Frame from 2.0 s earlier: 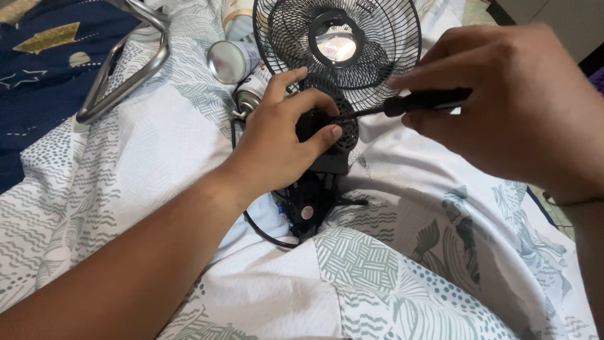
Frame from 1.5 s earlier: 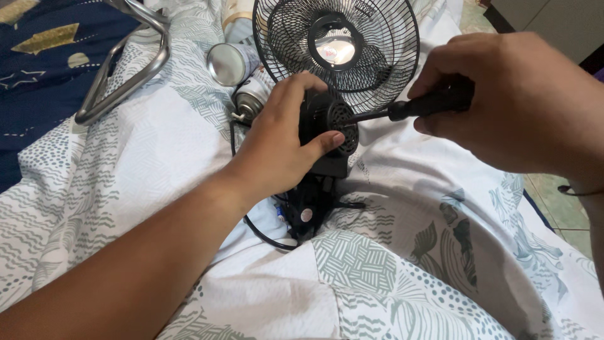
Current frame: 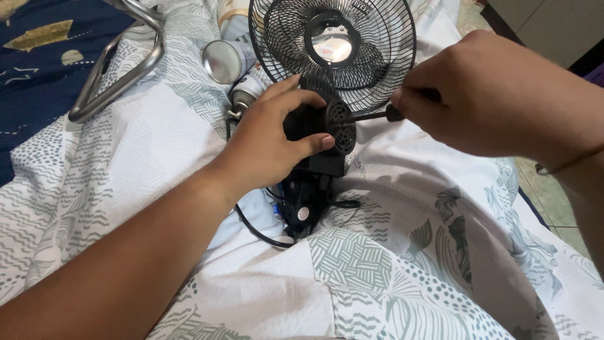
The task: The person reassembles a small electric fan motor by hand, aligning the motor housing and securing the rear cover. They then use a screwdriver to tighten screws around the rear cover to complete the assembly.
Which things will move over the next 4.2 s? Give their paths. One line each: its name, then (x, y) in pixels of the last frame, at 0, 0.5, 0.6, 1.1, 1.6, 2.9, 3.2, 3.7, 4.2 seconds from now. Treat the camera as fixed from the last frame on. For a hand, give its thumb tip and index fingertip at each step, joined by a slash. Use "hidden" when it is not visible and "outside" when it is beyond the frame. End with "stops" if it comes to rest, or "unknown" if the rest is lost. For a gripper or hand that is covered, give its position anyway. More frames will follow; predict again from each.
left hand: (331, 143)/(321, 105) (331, 144)/(323, 105) (332, 144)/(324, 105) (324, 139)/(309, 86) (314, 142)/(293, 94) (336, 139)/(316, 110) stops
right hand: (410, 105)/(428, 112) (408, 103)/(431, 102) (389, 114)/(404, 98) (399, 130)/(399, 95) (413, 122)/(412, 101) (392, 103)/(421, 126) (405, 120)/(414, 112) (408, 117)/(400, 98) (388, 120)/(390, 101)

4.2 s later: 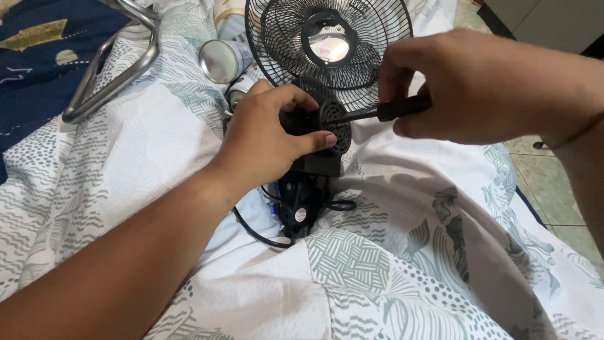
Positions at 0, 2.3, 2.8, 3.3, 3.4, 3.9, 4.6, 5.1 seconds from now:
black-handled screwdriver: (387, 111) (351, 105) (353, 100) (375, 103) (380, 110) (373, 123) (380, 121) (384, 121)
black fan motor assembly: (311, 162) (294, 153) (299, 159) (309, 164) stops
right hand: (385, 120)/(387, 100) (358, 103)/(377, 90) (371, 98)/(387, 93) (380, 112)/(398, 100) (386, 105)/(403, 109) (385, 123)/(395, 138) (382, 125)/(379, 124) (382, 128)/(388, 124)

